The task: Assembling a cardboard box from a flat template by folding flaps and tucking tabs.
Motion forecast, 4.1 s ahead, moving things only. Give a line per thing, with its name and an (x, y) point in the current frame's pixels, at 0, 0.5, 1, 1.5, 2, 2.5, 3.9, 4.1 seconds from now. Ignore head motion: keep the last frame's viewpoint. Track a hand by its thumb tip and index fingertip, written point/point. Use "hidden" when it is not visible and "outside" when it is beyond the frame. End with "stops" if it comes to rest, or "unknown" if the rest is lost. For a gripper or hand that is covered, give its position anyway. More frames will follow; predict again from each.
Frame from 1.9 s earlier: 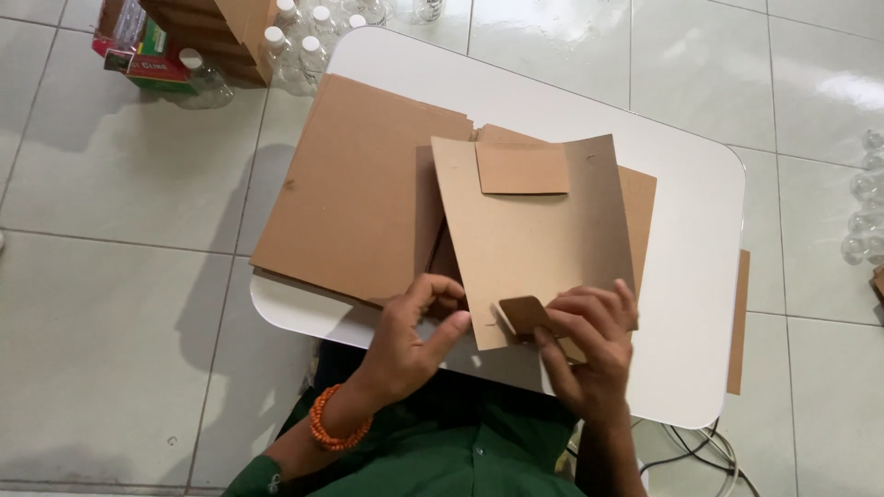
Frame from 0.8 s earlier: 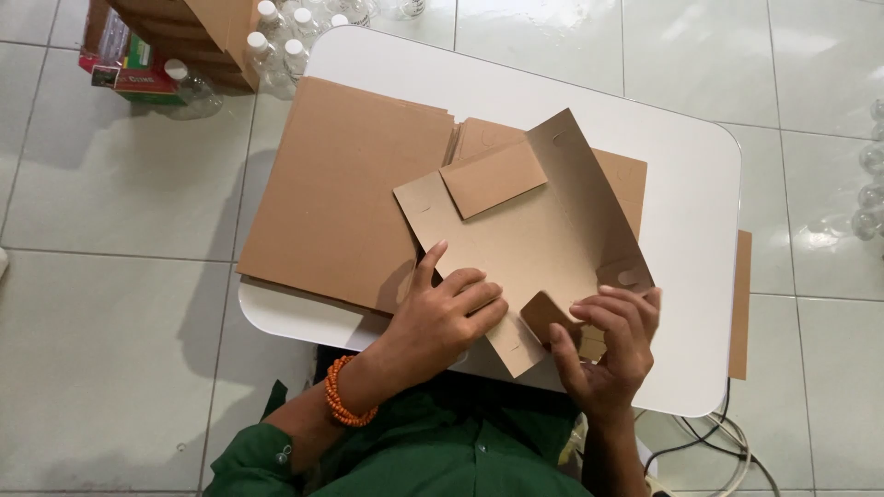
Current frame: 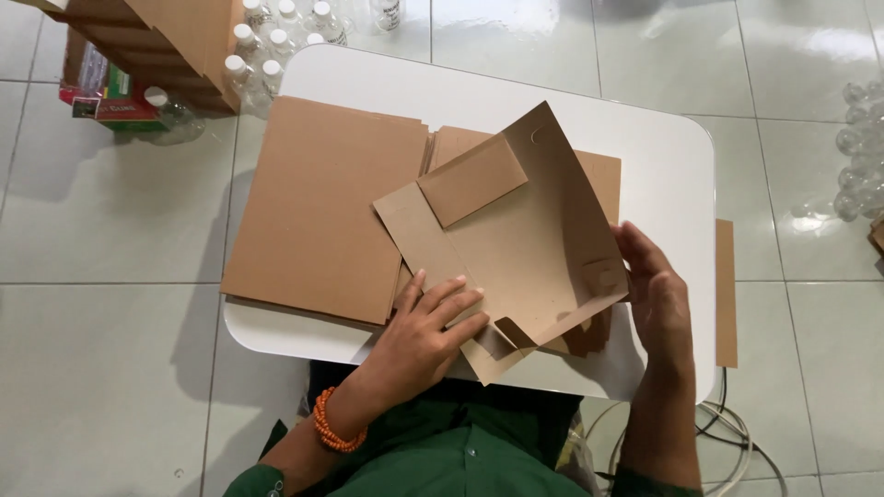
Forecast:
brown cardboard box template: (503, 254) (489, 253) (481, 256) (491, 253) (494, 257) (503, 237) (502, 237) (496, 230)
left hand: (457, 338)/(485, 318) (465, 332)/(487, 318) (466, 331)/(487, 319) (425, 326)/(423, 253) (439, 350)/(428, 311) (572, 338)/(555, 306) (610, 309)/(609, 271) (599, 278)/(616, 265)
right hand: (671, 278)/(629, 228) (573, 297)/(558, 235) (535, 333)/(532, 246) (588, 234)/(556, 193) (593, 233)/(571, 199) (590, 230)/(582, 199) (608, 272)/(604, 274) (605, 266)/(600, 276)

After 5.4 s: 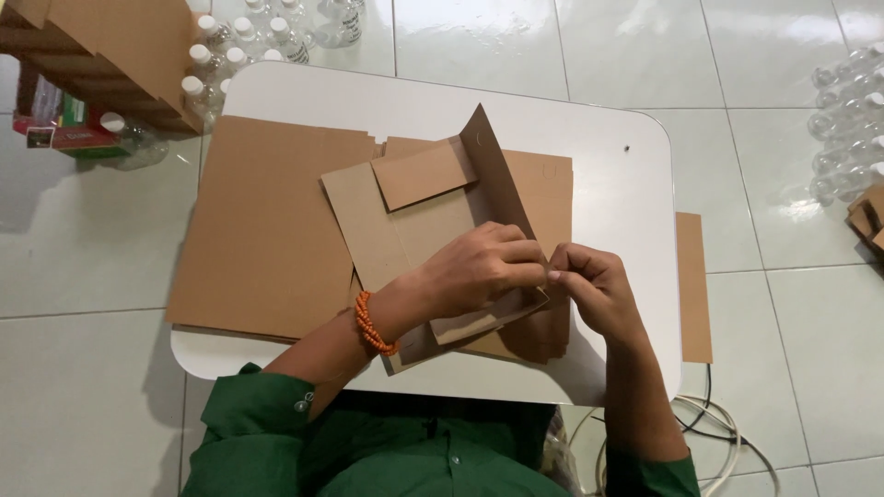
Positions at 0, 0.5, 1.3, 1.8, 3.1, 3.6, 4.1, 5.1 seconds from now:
brown cardboard box template: (435, 237) (433, 238) (427, 244) (420, 245) (420, 252) (432, 249) (437, 254) (432, 260)
left hand: (540, 279)/(539, 281) (541, 298)/(543, 299) (513, 358)/(503, 299) (470, 371)/(440, 321) (505, 317)/(496, 271) (493, 303)/(492, 295) (486, 352)/(469, 291) (472, 321)/(500, 291)
right hand: (547, 271)/(553, 288) (552, 267)/(559, 283) (538, 259)/(552, 239) (530, 296)/(523, 277) (525, 259)/(535, 223) (538, 260)/(535, 225) stops

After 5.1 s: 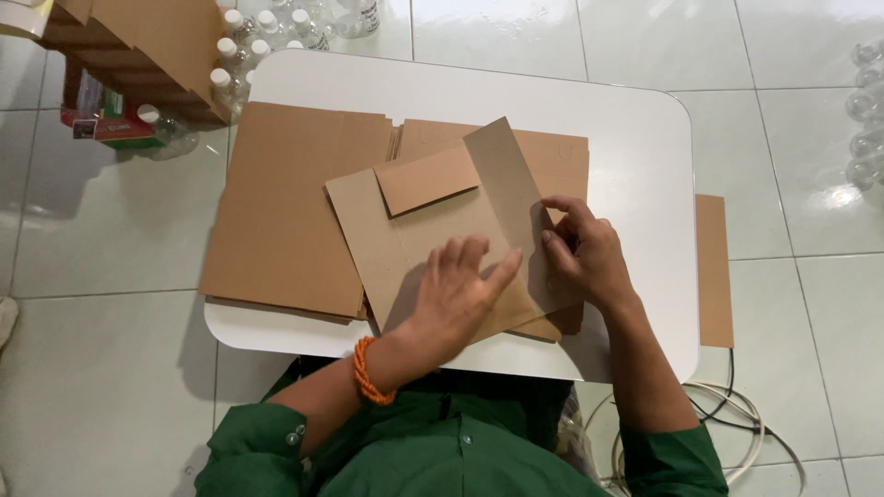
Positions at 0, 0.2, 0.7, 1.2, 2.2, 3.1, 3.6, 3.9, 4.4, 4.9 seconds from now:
brown cardboard box template: (447, 235) (452, 239) (455, 252) (467, 272) (463, 231) stops
left hand: (486, 294)/(513, 263) (512, 351)/(524, 297) (477, 314)/(482, 316) (396, 330)/(399, 323) (396, 298)/(385, 251) (476, 360)/(492, 293) (467, 356)/(468, 273) (448, 350)/(449, 267) (429, 346)/(431, 267) (437, 348)/(447, 273)
right hand: (552, 234)/(547, 205) (555, 233)/(549, 205) (562, 306)/(572, 278) (595, 302)/(587, 282) (534, 290)/(570, 255) (505, 292)/(498, 294) (505, 289)/(506, 292) (504, 291)/(506, 293) (507, 293)/(503, 296) (527, 307)/(536, 307)

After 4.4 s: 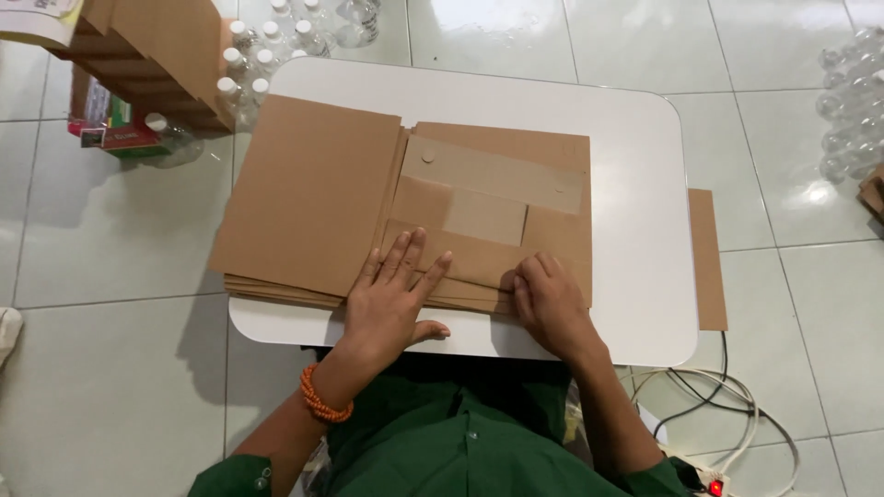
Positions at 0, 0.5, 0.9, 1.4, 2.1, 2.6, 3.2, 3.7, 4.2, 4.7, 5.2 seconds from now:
brown cardboard box template: (485, 221) (483, 221) (485, 219) (490, 216) (492, 218) (501, 236) (524, 205) (477, 275) (469, 256) stops
left hand: (448, 333)/(449, 257) (456, 335)/(465, 263) (490, 362)/(496, 278) (478, 341)/(467, 253) (455, 329)/(438, 245) (540, 328)/(563, 283) (388, 254)/(392, 230) (421, 330)/(405, 268) (412, 313)/(404, 250) (418, 280)/(410, 235) (493, 340)/(500, 287)
right hand: (520, 281)/(516, 284) (540, 293)/(548, 293) (539, 292)/(544, 290) (541, 292)/(548, 291) (540, 290)/(553, 288) (646, 281)/(650, 278) (594, 286)/(622, 220) (544, 305)/(547, 283) (547, 292)/(545, 276) (541, 285)/(551, 250) (536, 281)/(547, 251)

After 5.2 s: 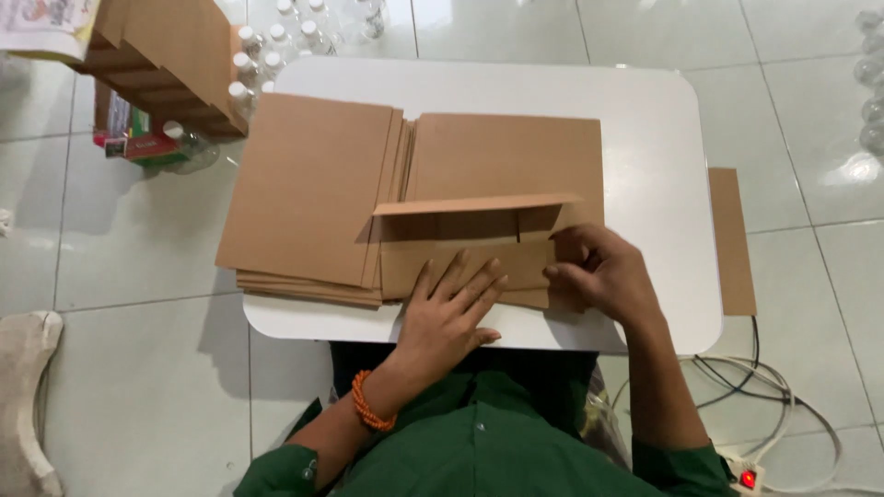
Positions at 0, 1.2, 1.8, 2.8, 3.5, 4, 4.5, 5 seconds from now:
left hand: (503, 332)/(508, 278) (504, 358)/(527, 289) (427, 357)/(423, 286) (451, 372)/(438, 294) (500, 350)/(507, 281) (536, 358)/(537, 281) (544, 350)/(562, 284) (449, 274)/(454, 274)
right hand: (546, 270)/(557, 240) (568, 289)/(584, 253) (567, 291)/(585, 258) (568, 287)/(588, 259) (565, 285)/(584, 246) (565, 286)/(583, 252) (573, 280)/(584, 253) (583, 295)/(585, 291)

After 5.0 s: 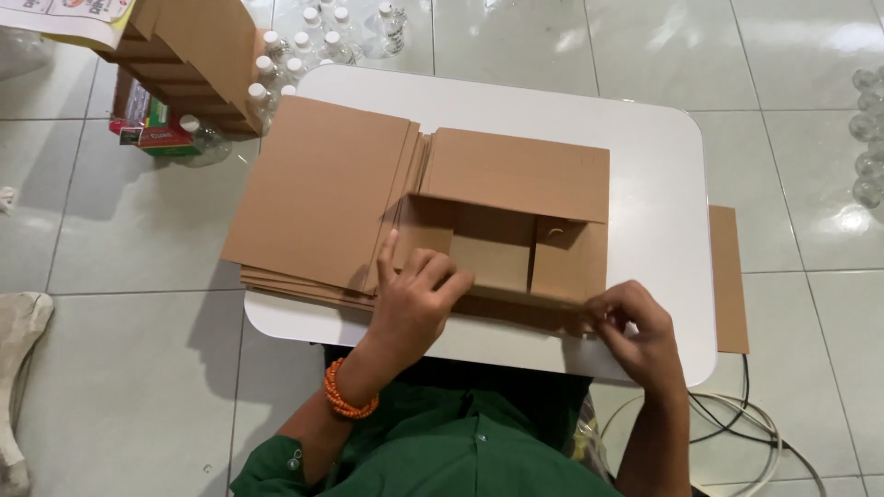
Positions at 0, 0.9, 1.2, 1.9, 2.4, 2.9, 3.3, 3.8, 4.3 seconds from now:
brown cardboard box template: (497, 254) (475, 241) (471, 238) (473, 267) (486, 280) (488, 278) (484, 280) (480, 285) (477, 287)
left hand: (458, 284)/(464, 284) (483, 317)/(486, 330) (472, 311)/(479, 318) (488, 372)/(467, 351) (524, 303)/(518, 258) (504, 305)/(509, 255) (539, 277)/(543, 246) (565, 260)/(562, 254) (557, 266)/(567, 256)
right hand: (588, 316)/(590, 312) (510, 283)/(494, 272) (518, 303)/(522, 289) (572, 252)/(592, 231) (597, 269)/(609, 255) (593, 225)/(596, 211) (635, 252)/(637, 255) (579, 274)/(573, 296) (578, 277)/(573, 278)

